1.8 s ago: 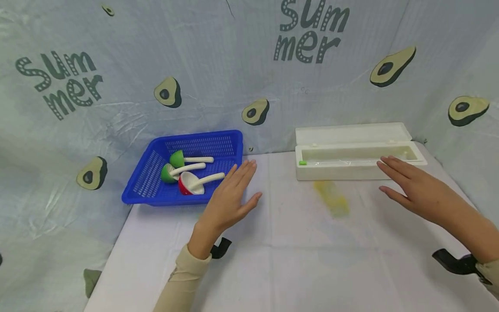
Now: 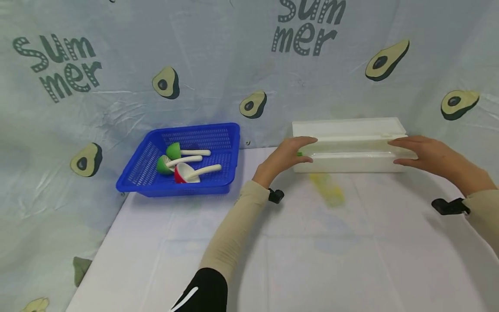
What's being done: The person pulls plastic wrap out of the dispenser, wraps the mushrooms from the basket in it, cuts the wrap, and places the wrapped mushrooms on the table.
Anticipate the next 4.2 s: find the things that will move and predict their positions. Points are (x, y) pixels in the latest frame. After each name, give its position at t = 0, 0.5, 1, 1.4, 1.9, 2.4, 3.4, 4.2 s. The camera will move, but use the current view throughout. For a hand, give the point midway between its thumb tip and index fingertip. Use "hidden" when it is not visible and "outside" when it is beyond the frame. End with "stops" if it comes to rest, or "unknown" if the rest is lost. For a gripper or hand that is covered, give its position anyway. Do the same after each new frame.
clear plastic wrap sheet: (354, 154) (354, 154) (351, 153) (353, 150) (355, 144) (355, 143) (358, 142) (361, 131)
left hand: (311, 152) (310, 157) (309, 158) (309, 155) (311, 146) (314, 143) (311, 128) (312, 105)
right hand: (391, 156) (386, 159) (391, 154) (394, 149) (393, 143) (393, 142) (397, 129) (409, 107)

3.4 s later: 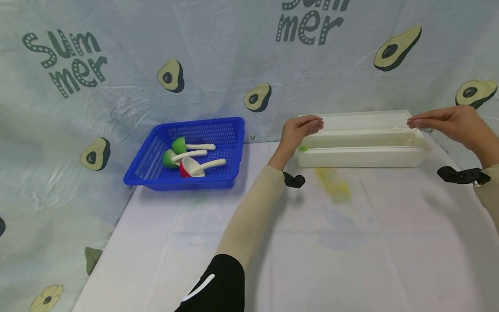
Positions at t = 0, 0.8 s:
clear plastic wrap sheet: (366, 134) (369, 123)
left hand: (316, 121) (317, 97)
right hand: (408, 120) (421, 97)

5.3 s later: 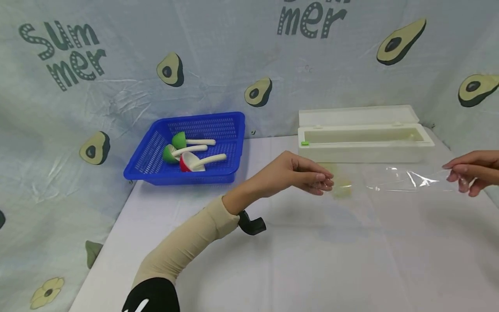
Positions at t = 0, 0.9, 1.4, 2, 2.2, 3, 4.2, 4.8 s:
clear plastic wrap sheet: (382, 173) (365, 191) (361, 194) (364, 197) stops
left hand: (324, 179) (319, 214) (307, 209) (300, 200) (279, 180) (182, 134) (170, 153) (169, 156)
right hand: (444, 165) (415, 224) (401, 210) (400, 219) (399, 219) (400, 221) (406, 218) (413, 219)

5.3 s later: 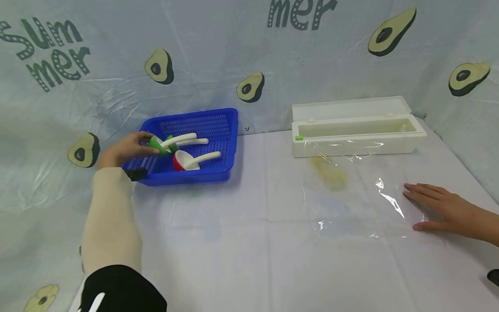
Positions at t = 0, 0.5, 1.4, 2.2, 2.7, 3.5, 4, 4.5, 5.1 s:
green-capped toy mushroom: (169, 142) (166, 130) (234, 148) (319, 168) (341, 176) (349, 180) (343, 177) stops
left hand: (155, 146) (151, 133) (216, 152) (299, 169) (325, 176) (332, 178) (324, 220) (315, 223) (315, 224)
right hand: (403, 213) (401, 209) (401, 208) (400, 208) (400, 209) (400, 209) (401, 210) (399, 210) (413, 228)

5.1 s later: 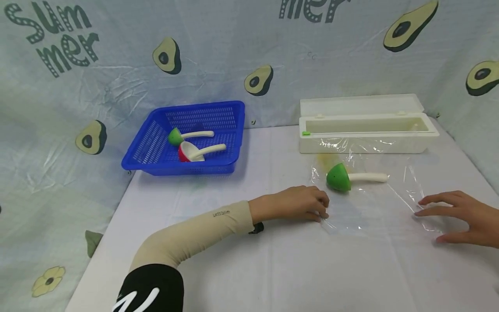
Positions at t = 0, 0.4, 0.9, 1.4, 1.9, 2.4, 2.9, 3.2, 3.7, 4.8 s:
green-capped toy mushroom: (355, 177) (355, 177) (355, 177) (355, 177) (355, 177) (355, 177) (356, 159) (355, 163) (354, 162) (357, 178)
clear plastic wrap sheet: (368, 190) (370, 188) (371, 176) (370, 166) (367, 160) (366, 152) (365, 151) (361, 157) (359, 162) (365, 164)
left hand: (319, 220) (322, 204) (324, 188) (319, 163) (314, 148) (311, 140) (314, 138) (310, 144) (313, 156) (333, 161)
right hand: (419, 229) (421, 227) (421, 201) (423, 194) (421, 163) (421, 138) (417, 129) (404, 140) (396, 160) (365, 177)

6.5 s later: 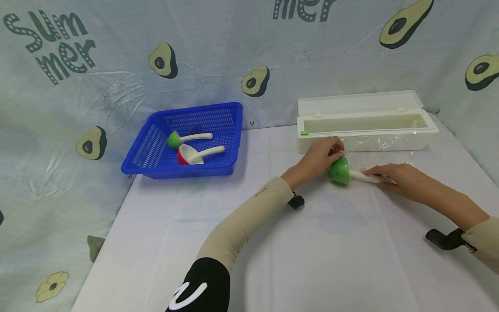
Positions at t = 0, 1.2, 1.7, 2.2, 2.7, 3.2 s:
left hand: (341, 154) (343, 161) (338, 160) (343, 171) stops
right hand: (367, 180) (377, 177) (375, 178) (379, 174) (371, 179) (388, 172)

